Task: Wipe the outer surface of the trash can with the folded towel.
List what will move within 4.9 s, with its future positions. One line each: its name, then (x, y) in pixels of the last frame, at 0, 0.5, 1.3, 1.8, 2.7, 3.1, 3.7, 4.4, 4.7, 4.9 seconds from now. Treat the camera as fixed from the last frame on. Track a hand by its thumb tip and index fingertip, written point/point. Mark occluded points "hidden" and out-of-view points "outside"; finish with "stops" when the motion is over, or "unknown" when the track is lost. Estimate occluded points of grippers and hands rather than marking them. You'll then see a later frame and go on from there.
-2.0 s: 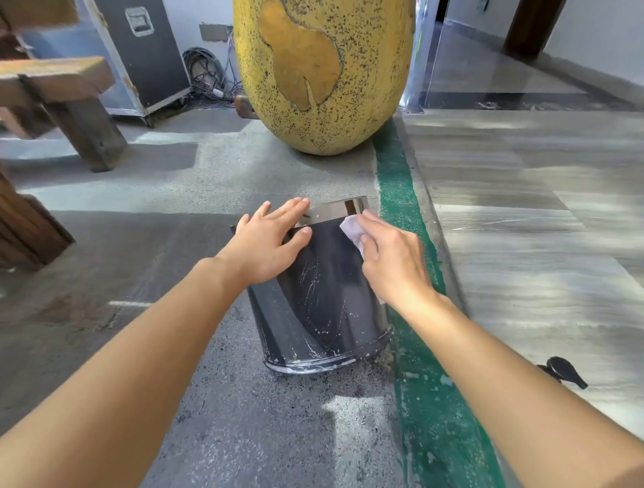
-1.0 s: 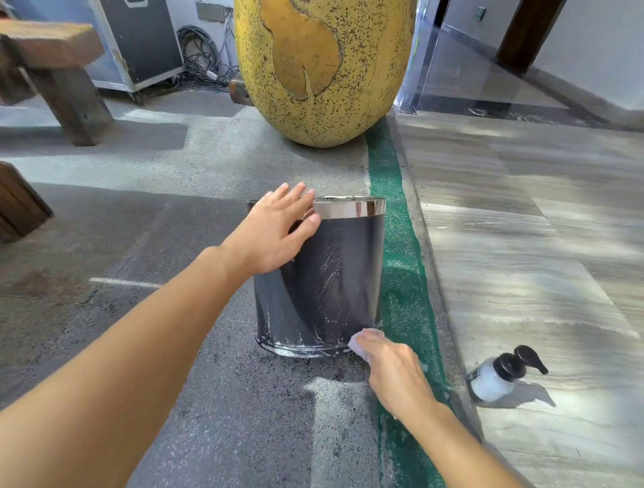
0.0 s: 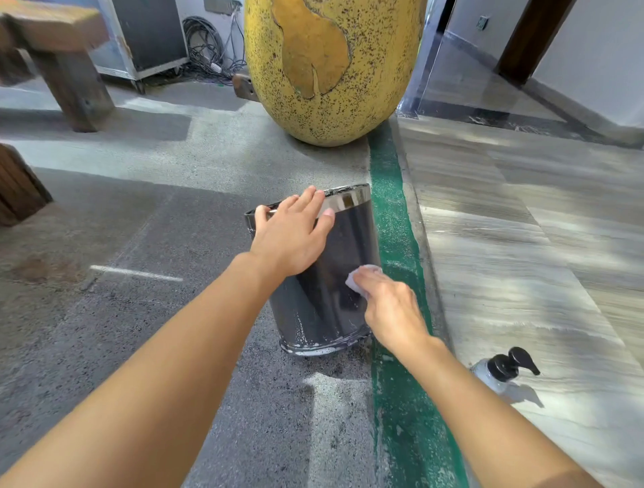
black trash can with silver rim: (318, 274) (329, 272) (335, 292) (359, 309) (319, 341) (324, 302) (318, 301) (334, 298) (352, 317) (353, 320)
small pale lilac towel: (360, 279) (378, 329) (367, 278) (356, 376) (408, 305) (374, 300) (422, 368) (393, 271) (408, 262) (413, 263)
left hand: (328, 209)/(323, 189) (310, 221)/(312, 195) (345, 289)/(343, 238) (353, 347)/(358, 293) (294, 269)/(317, 245) (331, 209)/(325, 186) (283, 213)/(281, 191) (307, 231)/(297, 188) (361, 236)/(352, 198) (391, 238)/(379, 198)
right hand: (376, 299)/(354, 287) (407, 359)/(385, 349) (380, 305)/(368, 276) (373, 415)/(342, 382) (420, 292)/(405, 265) (393, 299)/(370, 277) (431, 351)/(404, 331) (407, 251)/(384, 232) (420, 246)/(400, 224) (428, 252)/(410, 224)

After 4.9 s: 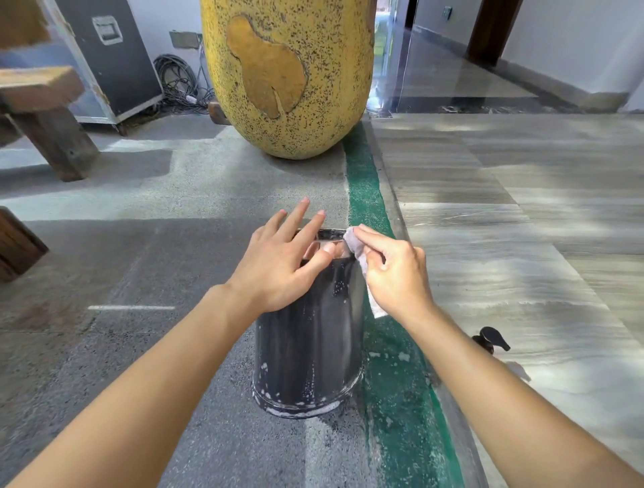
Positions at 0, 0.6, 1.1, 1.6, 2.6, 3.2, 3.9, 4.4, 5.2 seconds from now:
black trash can with silver rim: (310, 324) (315, 314) (336, 326) (347, 305) (359, 309) (350, 310) (368, 307) (380, 313) (392, 312)
small pale lilac towel: (362, 264) (365, 370) (400, 279) (395, 323) (398, 283) (422, 390) (418, 313) (454, 378) (436, 316)
left hand: (330, 246)/(324, 210) (334, 217)/(320, 203) (351, 240)/(346, 210) (374, 205)/(370, 197) (385, 206)/(389, 197) (372, 209)/(365, 196) (376, 213)/(382, 197) (400, 215)/(402, 205) (431, 212)/(432, 215)
right hand: (374, 252)/(356, 229) (371, 376)/(358, 385) (413, 264)/(392, 244) (411, 322)/(393, 305) (419, 288)/(399, 267) (432, 374)/(406, 349) (435, 321)/(410, 314) (471, 368)/(441, 344) (452, 356)/(419, 322)

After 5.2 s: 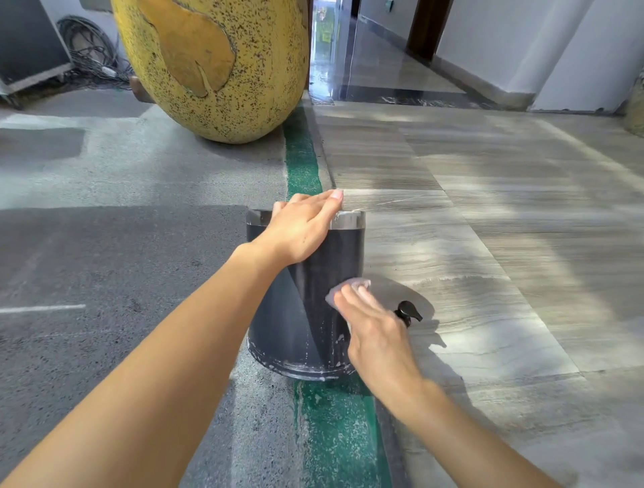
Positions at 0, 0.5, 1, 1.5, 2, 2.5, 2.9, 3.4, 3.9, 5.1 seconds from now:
black trash can with silver rim: (306, 292) (309, 290) (295, 291) (295, 279) (294, 282) (302, 289) (289, 303) (252, 359) (249, 357) (199, 348)
small pale lilac towel: (347, 293) (373, 329) (318, 221) (336, 362) (364, 353) (315, 386) (315, 465) (330, 477) outside (272, 448)
left hand: (337, 192)/(344, 196) (338, 188)/(342, 200) (310, 175)/(319, 203) (313, 189)/(295, 180) (318, 229)/(289, 193) (339, 235)/(310, 208) (311, 264)/(272, 255) (210, 447)/(213, 392) (290, 405)/(319, 341) (209, 311)/(194, 272)
right hand: (362, 329)/(331, 300) (390, 336)/(367, 311) (333, 264)/(305, 244) (351, 383)/(329, 363) (382, 333)/(369, 309) (322, 379)/(307, 368) (326, 428)/(324, 401) (346, 451)/(348, 427) (335, 476)/(333, 445) (290, 446)/(284, 406)

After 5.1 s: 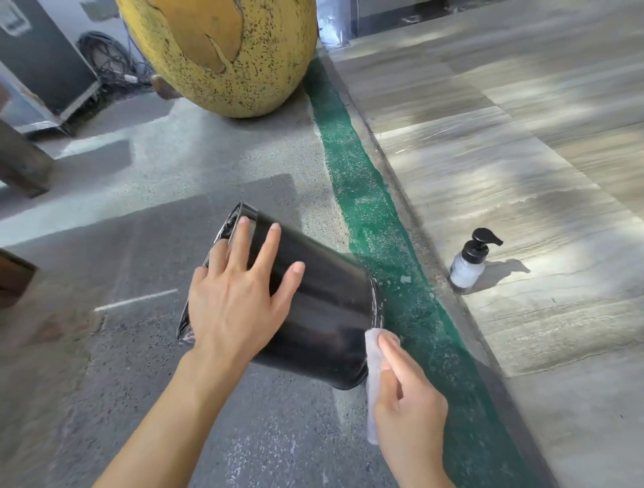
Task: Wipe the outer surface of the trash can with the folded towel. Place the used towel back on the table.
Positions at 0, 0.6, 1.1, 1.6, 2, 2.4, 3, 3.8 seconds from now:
black trash can with silver rim: (287, 300) (296, 295) (293, 292) (282, 296) (286, 310) (301, 308) (280, 304) (280, 304)
small pale lilac towel: (375, 377) (383, 318) (370, 266) (354, 342) (384, 353) (396, 327) (345, 253) hidden
left hand: (291, 262)/(267, 231) (340, 269)/(316, 242) (306, 265)/(267, 232) (298, 275)/(261, 236) (332, 316)/(299, 253) (385, 373)/(366, 304) (312, 203)/(316, 177) unknown
right hand: (391, 374)/(379, 340) (403, 331)/(386, 310) (350, 247)/(354, 248) (366, 354)/(345, 337) (399, 324)/(393, 301) (404, 300)/(401, 280) (350, 216)/(337, 139) unknown

